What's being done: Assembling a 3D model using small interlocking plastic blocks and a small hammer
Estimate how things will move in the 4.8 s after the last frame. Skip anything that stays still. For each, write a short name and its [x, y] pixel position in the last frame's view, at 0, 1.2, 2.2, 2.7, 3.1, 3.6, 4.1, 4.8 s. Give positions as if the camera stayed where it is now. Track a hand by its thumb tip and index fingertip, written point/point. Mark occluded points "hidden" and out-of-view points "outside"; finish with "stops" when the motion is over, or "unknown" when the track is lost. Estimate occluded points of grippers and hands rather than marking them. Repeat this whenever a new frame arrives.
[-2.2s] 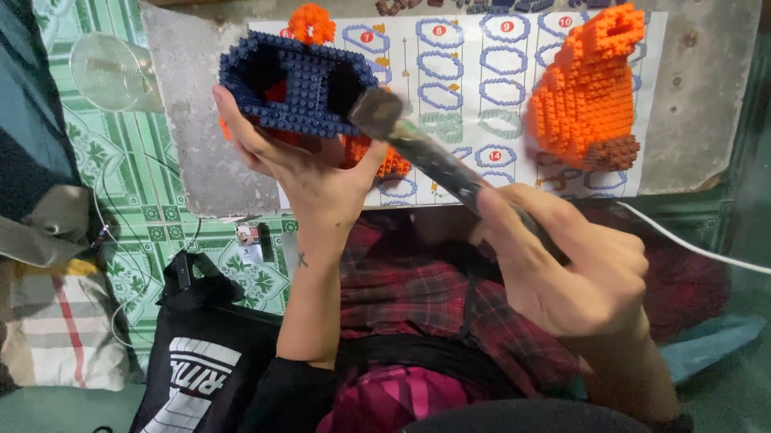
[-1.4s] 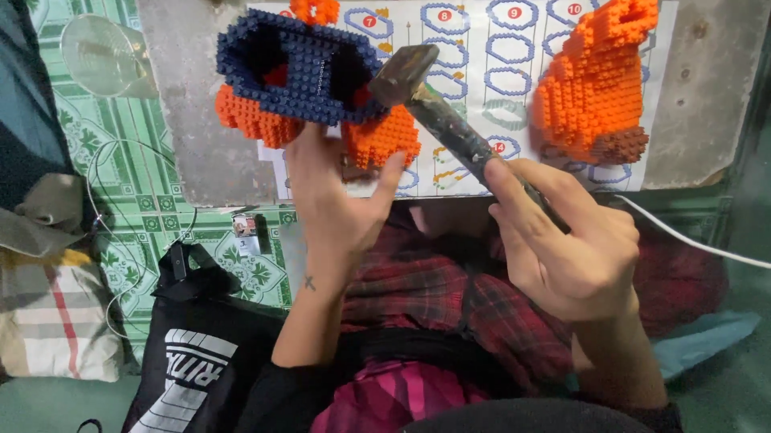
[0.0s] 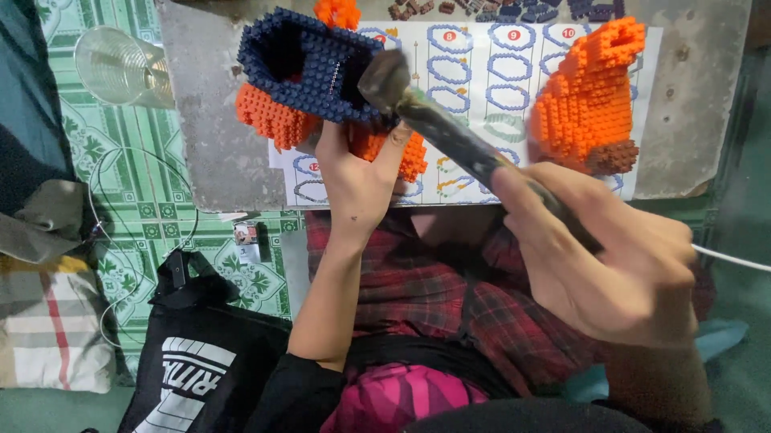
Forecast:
small metal hammer: [464, 144] [458, 166] [528, 136] [731, 137] [677, 93] [648, 110] stops
navy block model trousers: [316, 70] [331, 66] [333, 61] [331, 89] [346, 105] [379, 143] [390, 174] [379, 174]
orange block model foot: [398, 150] [398, 151] [398, 147] [397, 176] [412, 203] [411, 255] [387, 287] [379, 285]
orange block model foot: [275, 117] [279, 107] [281, 105] [284, 128] [304, 147] hidden hidden hidden
left hand: [408, 124]/[381, 96] [404, 135]/[385, 98] [418, 118]/[387, 97] [407, 162]/[389, 129] [397, 186]/[400, 154] [388, 227]/[414, 171] [373, 256]/[418, 211] [343, 301]/[257, 175]
right hand: [513, 197]/[505, 169] [506, 218]/[489, 184] [551, 207]/[573, 175] [679, 192]/[767, 136] [648, 163]/[678, 114] [633, 185]/[685, 126] [410, 209]/[438, 166] [423, 278]/[400, 169]

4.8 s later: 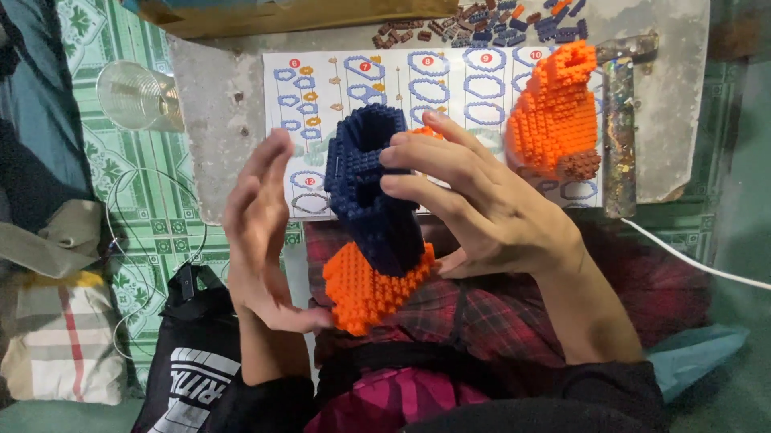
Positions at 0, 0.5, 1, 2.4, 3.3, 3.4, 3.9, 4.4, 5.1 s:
navy block model trousers: [373, 186] [377, 188] [375, 184] [372, 199] [383, 197] [381, 206] [364, 147] [383, 145] [461, 215]
orange block model foot: [373, 289] [372, 291] [365, 290] [361, 300] [365, 293] [362, 290] [342, 220] [355, 201] [401, 227]
orange block model foot: hidden hidden hidden hidden hidden hidden [396, 245] [397, 254] [398, 290]
left hand: [342, 307]/[263, 187] [361, 231]/[361, 209] [350, 228]/[347, 215] [342, 235]/[341, 221] [373, 233]/[374, 209] [380, 262]/[377, 230] [377, 255]/[339, 185] [316, 245]/[364, 169] [376, 236]/[434, 181]
right hand: [415, 282]/[392, 182] [397, 248]/[399, 180] [387, 249]/[381, 188] [395, 241]/[383, 200] [405, 300]/[386, 187] [390, 225]/[394, 169] [397, 241]/[404, 192] [402, 230]/[417, 185] [481, 238]/[484, 179]

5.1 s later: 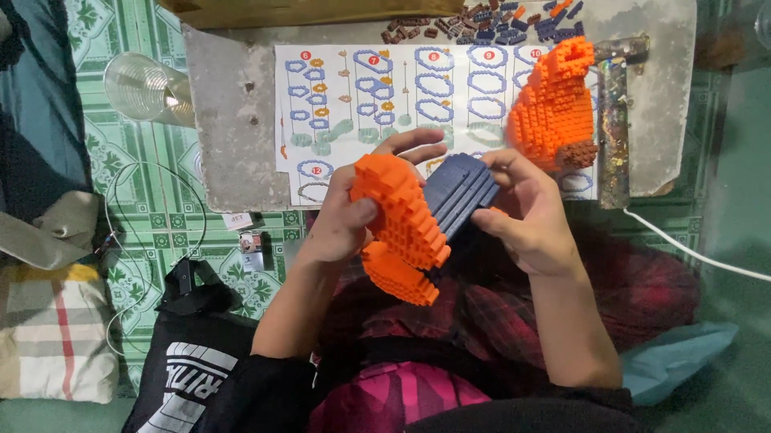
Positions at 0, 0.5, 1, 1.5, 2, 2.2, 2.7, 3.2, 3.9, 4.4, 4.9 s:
navy block model trousers: [458, 195] [459, 219] [451, 216] [403, 132] [386, 132] [390, 138] [363, 151] [363, 152] [372, 143] [393, 116] [431, 111]
orange block model foot: [401, 207] [402, 209] [390, 202] [341, 108] [329, 105] [334, 112] [329, 117] [327, 115] [309, 107] [292, 130] [312, 154]
orange block model foot: [398, 273] [373, 278] [374, 253] [432, 263] stops
left hand: [379, 205]/[433, 162] [395, 200]/[417, 169] [379, 202]/[383, 122] [346, 161]/[306, 62] [339, 111]/[333, 64] [353, 119]/[339, 73] [358, 125]/[338, 80] [354, 129]/[338, 81] [334, 100]/[309, 59] [282, 133]/[282, 75] [286, 151]/[303, 110]
right hand: [477, 221]/[479, 165] [459, 252]/[452, 157] [432, 260]/[472, 155] [395, 170]/[415, 73] [396, 170]/[398, 103] [382, 175]/[370, 115] [372, 165]/[365, 116] [379, 175]/[363, 118] [361, 152]/[368, 105] [412, 128]/[396, 72] [354, 213]/[346, 163]

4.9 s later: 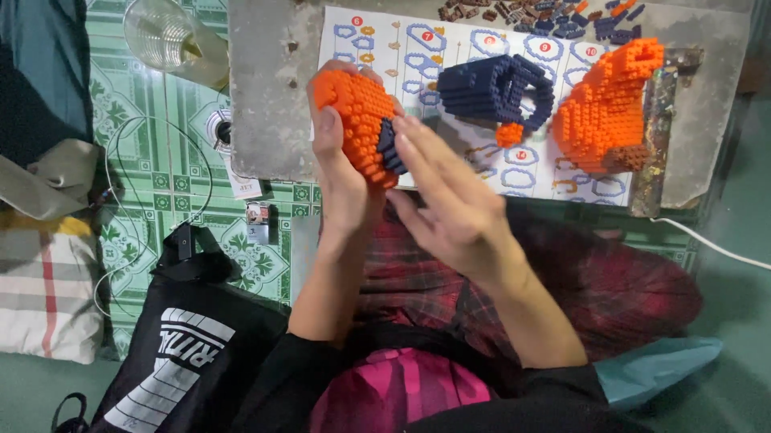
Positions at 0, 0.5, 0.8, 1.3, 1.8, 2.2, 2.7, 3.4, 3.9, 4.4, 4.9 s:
orange block model foot: [358, 123] [358, 147] [398, 171] [436, 181] [438, 184] [440, 188] [443, 195] [488, 206] [495, 211] [513, 296] [505, 293]
left hand: [335, 115]/[353, 74] [333, 151]/[364, 109] [396, 192]/[372, 128] [447, 219]/[417, 118] [446, 227]/[425, 131] [451, 228]/[438, 129] [437, 232]/[422, 151] [467, 238]/[469, 158] [463, 249]/[472, 170] [491, 302]/[513, 293] [474, 289]/[494, 239]
right hand: [388, 190]/[395, 136] [394, 198]/[390, 169] [417, 215]/[441, 156] [490, 218]/[464, 159] [486, 229]/[466, 165] [487, 230]/[465, 168] [486, 258]/[480, 213] [472, 260]/[475, 201] [475, 239]/[472, 201] [495, 249]/[488, 225] [519, 258]/[508, 254]

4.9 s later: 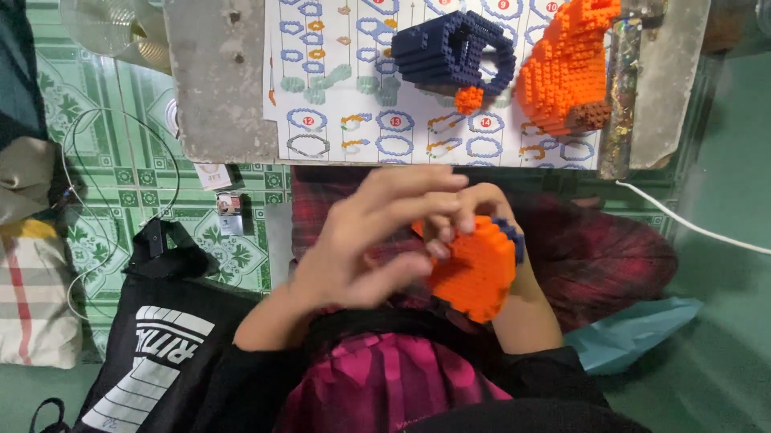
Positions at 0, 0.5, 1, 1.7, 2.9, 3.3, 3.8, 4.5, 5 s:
orange block model foot: [475, 265] [477, 265] [478, 263] [474, 263] [430, 229] [433, 217] [439, 217] [448, 227] [445, 224]
left hand: [436, 262]/[453, 208] [489, 292]/[483, 241] [470, 276]/[487, 245] [473, 280]/[494, 263] [409, 266]/[468, 248] [436, 258]/[480, 249] [429, 254]/[477, 247] [411, 267]/[457, 247] [441, 242]/[457, 248]
right hand: [486, 228]/[477, 225] [474, 248]/[482, 239] [494, 289]/[489, 247] [490, 266]/[499, 255] [493, 270]/[465, 185] [490, 257]/[481, 181] [496, 258]/[485, 182] [513, 271]/[482, 189] [510, 249]/[476, 176]

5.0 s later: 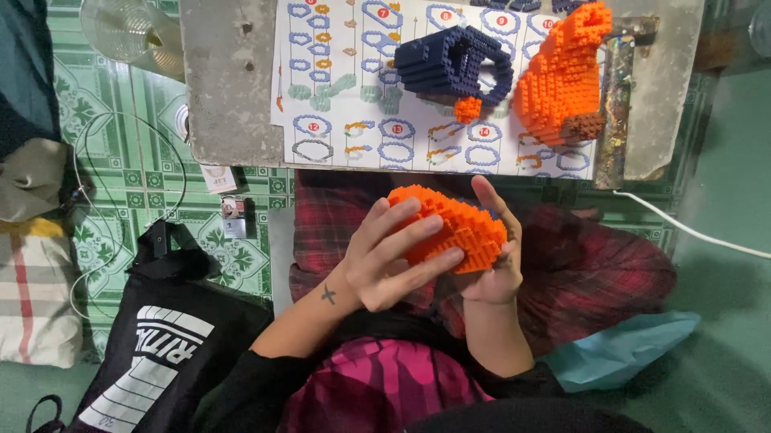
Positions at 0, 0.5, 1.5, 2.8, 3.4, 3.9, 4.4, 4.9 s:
navy block model trousers: [452, 65] [452, 65] [452, 65] [471, 99] [489, 181] [475, 212] [482, 214] [489, 192]
orange block model foot: [449, 227] [449, 227] [443, 216] [338, 141] [394, 194] [404, 210] [412, 213] [425, 209]
left hand: [445, 245]/[460, 250] [446, 248]/[462, 247] [436, 227]/[462, 227] [316, 165]/[302, 98] [387, 190]/[410, 146] [423, 229]/[436, 173] [422, 238]/[444, 173] [421, 220]/[440, 148]
right hand: [513, 254]/[480, 182] [509, 249]/[477, 175] [506, 229]/[494, 170] [454, 147]/[495, 23] [460, 214]/[507, 141] [454, 239]/[492, 200] [459, 241]/[501, 197] [470, 226]/[522, 125]

